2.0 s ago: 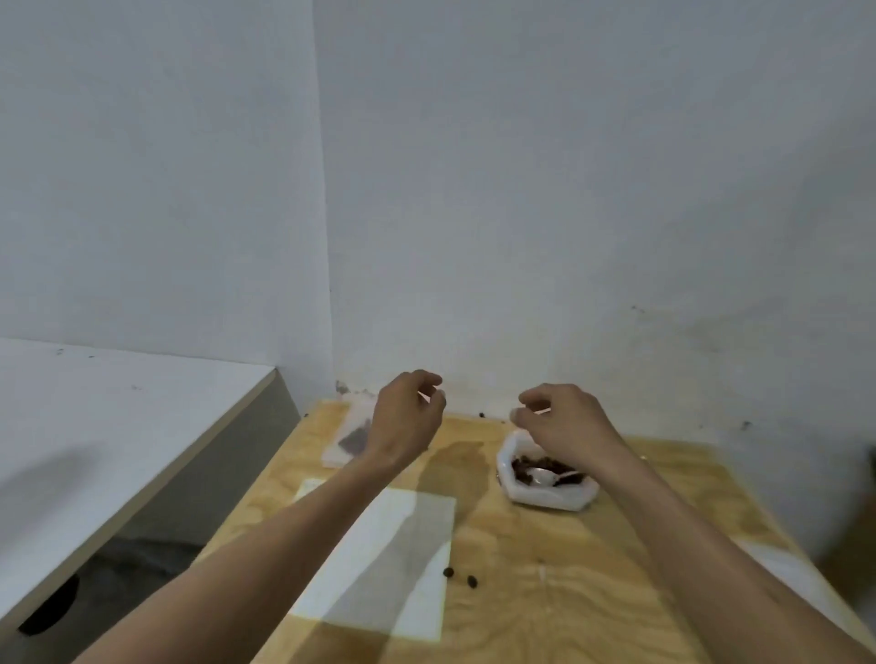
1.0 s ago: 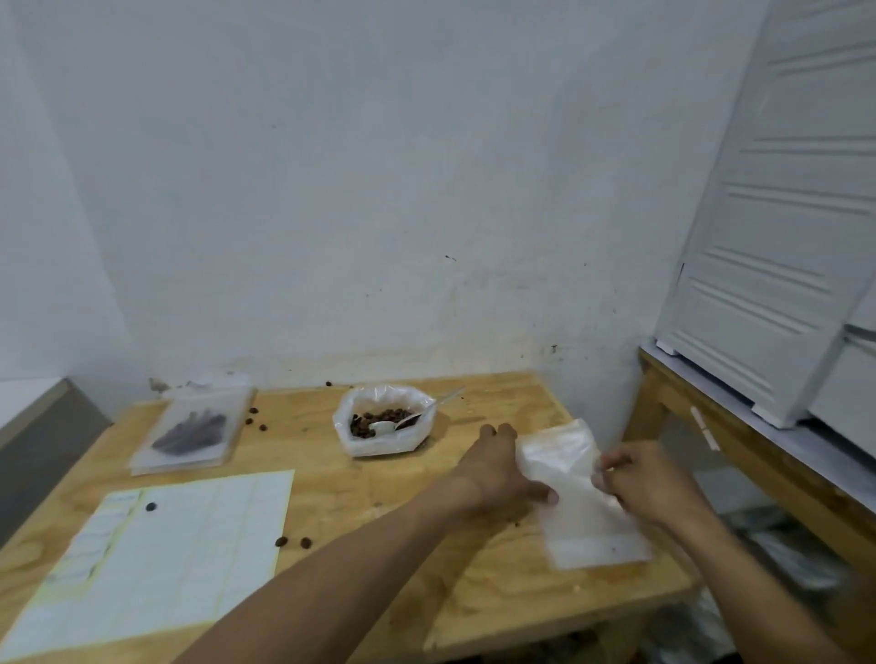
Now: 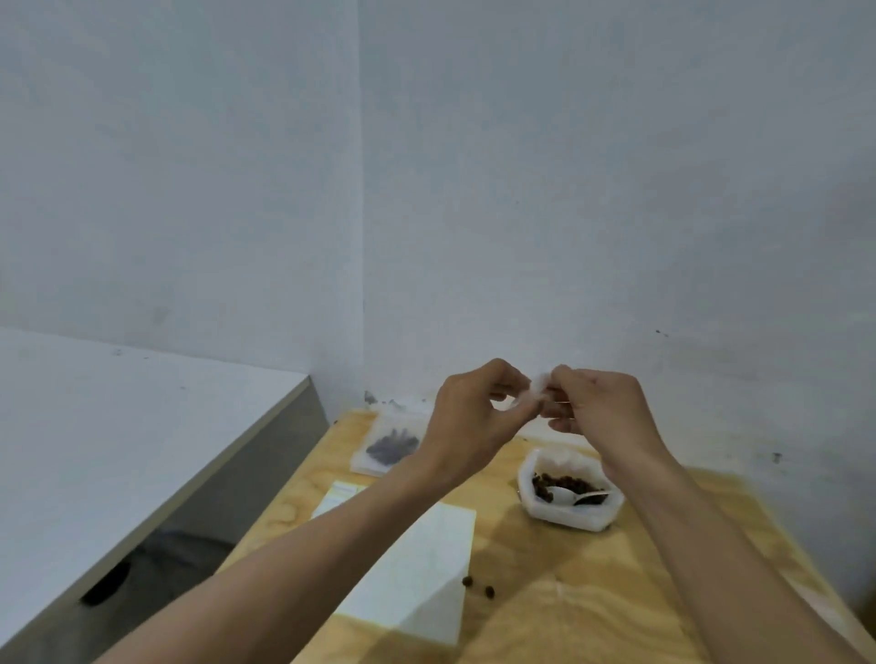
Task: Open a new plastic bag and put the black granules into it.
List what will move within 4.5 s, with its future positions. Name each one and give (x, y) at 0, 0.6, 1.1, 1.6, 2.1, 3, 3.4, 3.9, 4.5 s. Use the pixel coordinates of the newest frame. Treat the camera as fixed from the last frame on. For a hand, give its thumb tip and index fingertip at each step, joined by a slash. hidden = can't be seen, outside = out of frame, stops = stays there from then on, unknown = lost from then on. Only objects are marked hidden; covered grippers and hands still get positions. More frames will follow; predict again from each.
clear zip plastic bag: (539, 404) (534, 384) (537, 398) (534, 383) (539, 383) (530, 412) (539, 421) (500, 473) (505, 478)
metal spoon: (589, 494) (589, 494) (589, 494) (589, 494) (589, 494) (589, 494) (589, 494) (607, 496) (624, 446)
left hand: (543, 393)/(525, 388) (515, 396)/(520, 394) (515, 387)/(530, 396) (503, 384)/(519, 386) (554, 415)/(538, 354) (547, 454)/(529, 379) (552, 455)/(532, 393) (560, 443)/(524, 430) (565, 446)/(535, 456)
right hand: (551, 381)/(532, 393) (539, 384)/(535, 402) (536, 375)/(529, 396) (542, 384)/(532, 388) (542, 398)/(526, 399) (538, 422)/(526, 428) (553, 427)/(567, 435) (626, 476)/(673, 524) (635, 423)/(640, 448)

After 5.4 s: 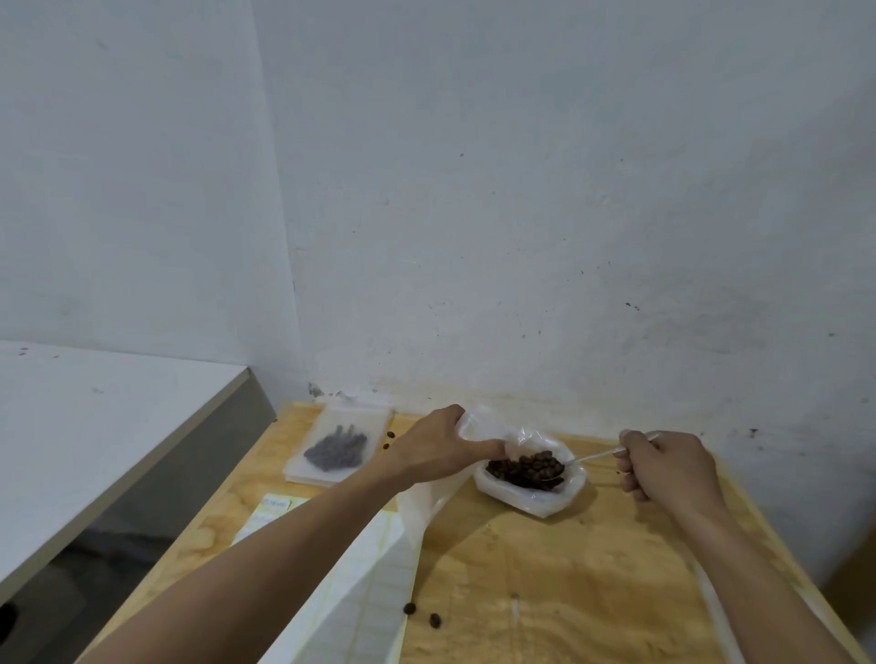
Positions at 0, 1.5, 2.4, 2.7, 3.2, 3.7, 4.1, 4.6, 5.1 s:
clear zip plastic bag: (435, 487) (423, 481) (397, 471) (388, 471) (392, 464) (447, 486) (455, 482) (436, 472) (396, 446)
metal spoon: (589, 457) (566, 436) (566, 409) (514, 398) (509, 373) (590, 454) (597, 476) (580, 406) (506, 368)
left hand: (513, 446)/(477, 437) (495, 446)/(457, 412) (478, 438)/(447, 421) (462, 433)/(428, 421) (463, 422)/(433, 416) (524, 454)/(494, 453) (531, 439)/(496, 447) (500, 436)/(469, 425) (455, 401)/(433, 405)
right hand: (628, 438)/(618, 463) (605, 398)/(609, 434) (611, 396)/(600, 419) (550, 378)/(540, 413) (555, 354)/(548, 388) (624, 422)/(627, 459) (630, 468)/(613, 494) (629, 389)/(614, 416) (556, 346)/(544, 382)

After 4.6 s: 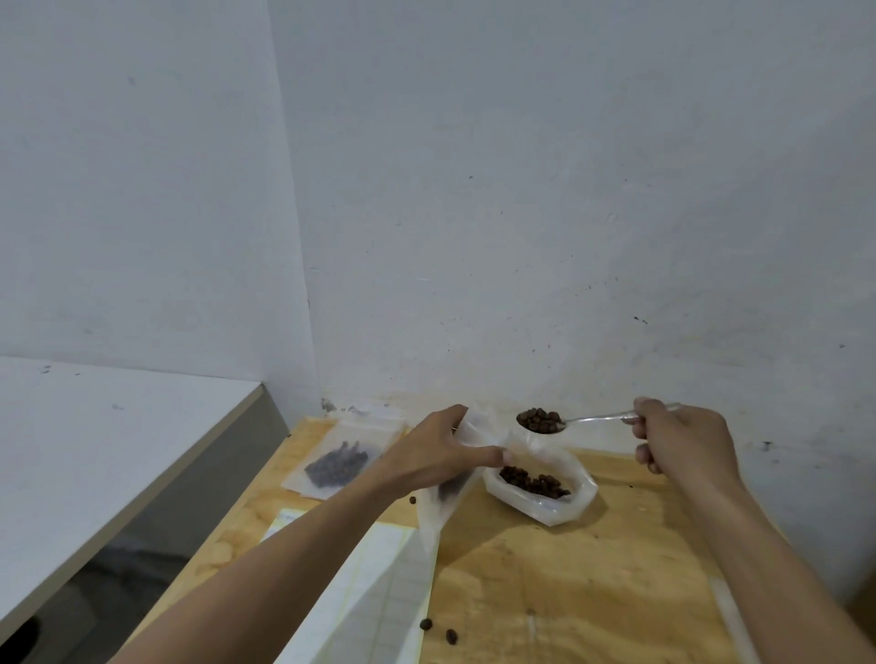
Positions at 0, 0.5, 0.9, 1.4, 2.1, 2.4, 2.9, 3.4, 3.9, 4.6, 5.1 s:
clear zip plastic bag: (450, 486) (409, 461) (402, 460) (446, 443) (466, 469) (468, 493) (436, 476) (413, 454) (359, 431) (348, 445) (350, 444)
metal spoon: (591, 419) (521, 382) (568, 429) (575, 495) stops
left hand: (513, 449)/(482, 439) (468, 415)/(445, 419) (451, 400)/(414, 412) (483, 370)/(443, 383) (457, 401)/(457, 411) (469, 414)/(475, 423) (434, 389)/(437, 413) (393, 374)/(399, 395) (323, 430)/(329, 425) (333, 446)/(321, 455) (324, 447)/(321, 437)
right hand: (640, 402)/(625, 429) (567, 360)/(555, 396) (608, 398)/(607, 443) (572, 435)/(618, 403) (488, 427)/(496, 407) (485, 418)/(487, 425) (478, 423)/(477, 435) (435, 455)/(432, 467) (373, 436)/(385, 448) (363, 455)/(373, 471) (355, 452)/(375, 464)

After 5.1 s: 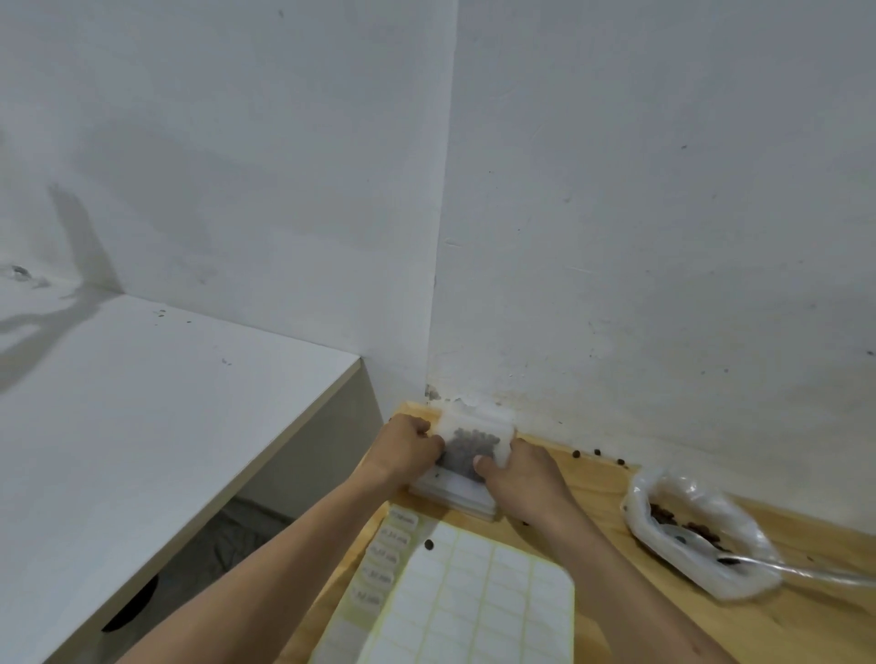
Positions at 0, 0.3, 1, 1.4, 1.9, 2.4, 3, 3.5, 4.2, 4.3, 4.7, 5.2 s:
clear zip plastic bag: hidden hidden outside outside outside (854, 507) (700, 502) (720, 470) (681, 451) (686, 451) (721, 481) (593, 530)
left hand: (436, 442)/(428, 429) (473, 422)/(464, 399) outside outside outside (804, 455)/(819, 459) (672, 455)/(668, 453) (714, 452)/(725, 464) (664, 502)/(661, 397) (668, 502)/(660, 388) (727, 526)/(699, 427) (715, 534)/(642, 479)
right hand: (475, 456)/(493, 472) (548, 439)/(566, 420) outside outside outside outside/(866, 466) (691, 427)/(677, 468) (715, 437)/(705, 441) (720, 438)/(717, 426) (720, 439)/(726, 430) (707, 473)/(696, 470) (807, 540)/outside

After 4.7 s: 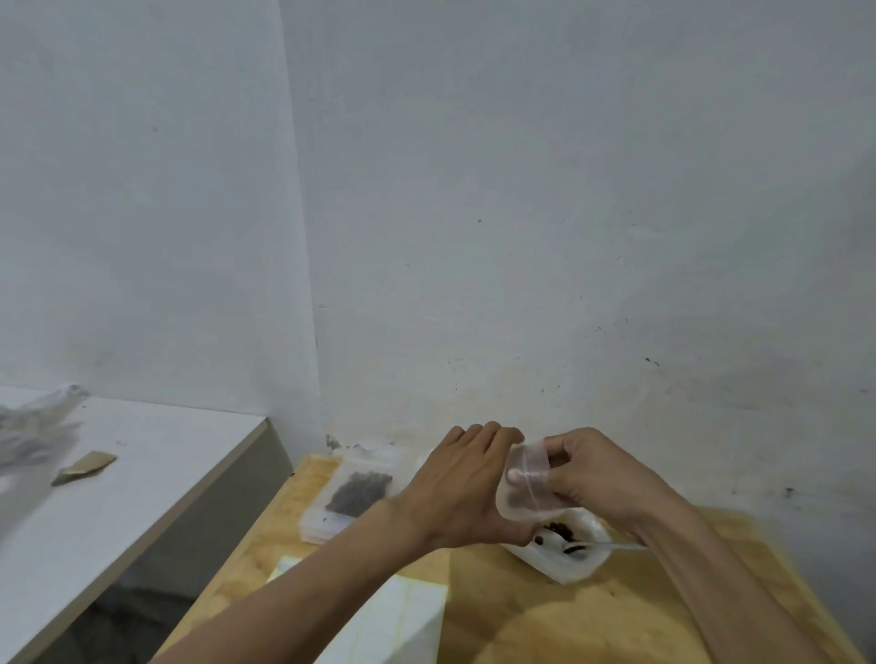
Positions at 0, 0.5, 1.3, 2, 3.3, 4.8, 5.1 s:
clear zip plastic bag: (528, 482) (455, 545) (497, 538) (468, 510) (454, 541) (484, 538) (461, 542)
metal spoon: (595, 544) (596, 548) (620, 540) (590, 465) (602, 515) (609, 542) (608, 525)
white plastic bag of dark granules: (564, 546) (564, 546) (564, 546) (564, 546) (564, 546) (573, 531) (568, 522)
left hand: (539, 519)/(519, 439) (539, 528)/(500, 493) (576, 506)/(554, 510) (513, 525)/(487, 452) (526, 514)/(485, 483) (556, 512)/(521, 480) (534, 517)/(502, 480)
right hand: (508, 476)/(505, 476) (619, 520)/(668, 562) (649, 531)/(641, 563) (639, 458)/(629, 476) (647, 516)/(635, 530) (642, 540)/(627, 561) (644, 526)/(632, 540)

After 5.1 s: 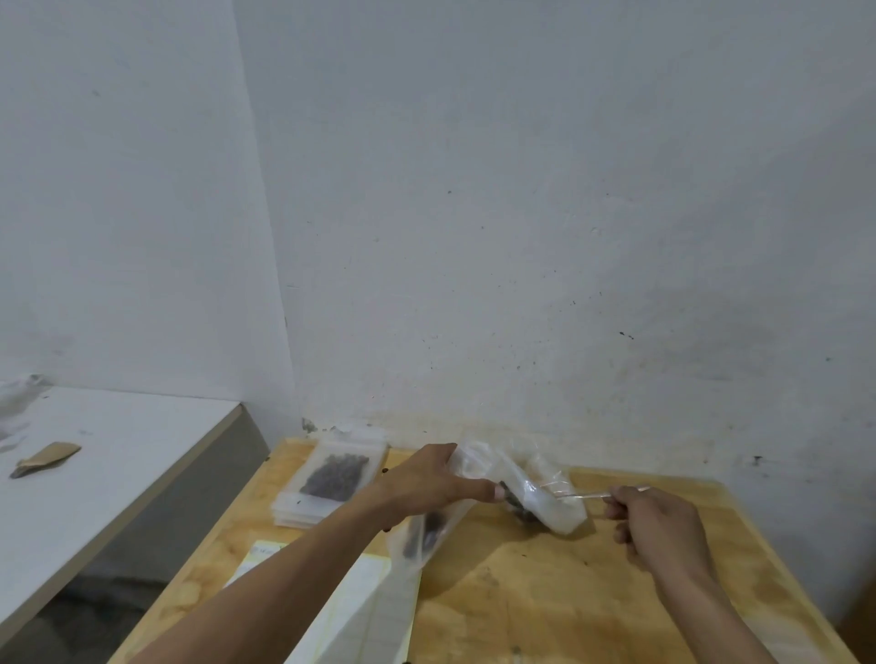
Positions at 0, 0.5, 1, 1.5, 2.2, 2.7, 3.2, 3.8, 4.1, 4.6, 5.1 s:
clear zip plastic bag: (435, 518) (429, 539) (429, 519) (423, 505) (430, 487) (493, 486) (496, 542) (476, 513) (472, 507) (425, 476) (334, 473)
metal spoon: (582, 496) (586, 498) (578, 431) (553, 413) (539, 530) hidden hidden (543, 540) stops
left hand: (507, 491)/(477, 456) (511, 537)/(479, 467) (502, 503)/(469, 472) (488, 464)/(449, 436) (495, 432)/(446, 406) (490, 392)/(474, 410) (492, 437)/(489, 451) (465, 416)/(460, 438) (460, 406)/(454, 428) (414, 451)/(403, 450) (318, 463)/(298, 463)
right hand: (616, 496)/(605, 509) (616, 495)/(604, 515) (620, 420)/(612, 438) (571, 403)/(568, 416) (544, 482)/(522, 478) (518, 480)/(508, 463) (515, 453)/(518, 456) (526, 451)/(530, 469) (523, 436)/(544, 461) (457, 480)/(453, 482) (352, 473)/(371, 471)

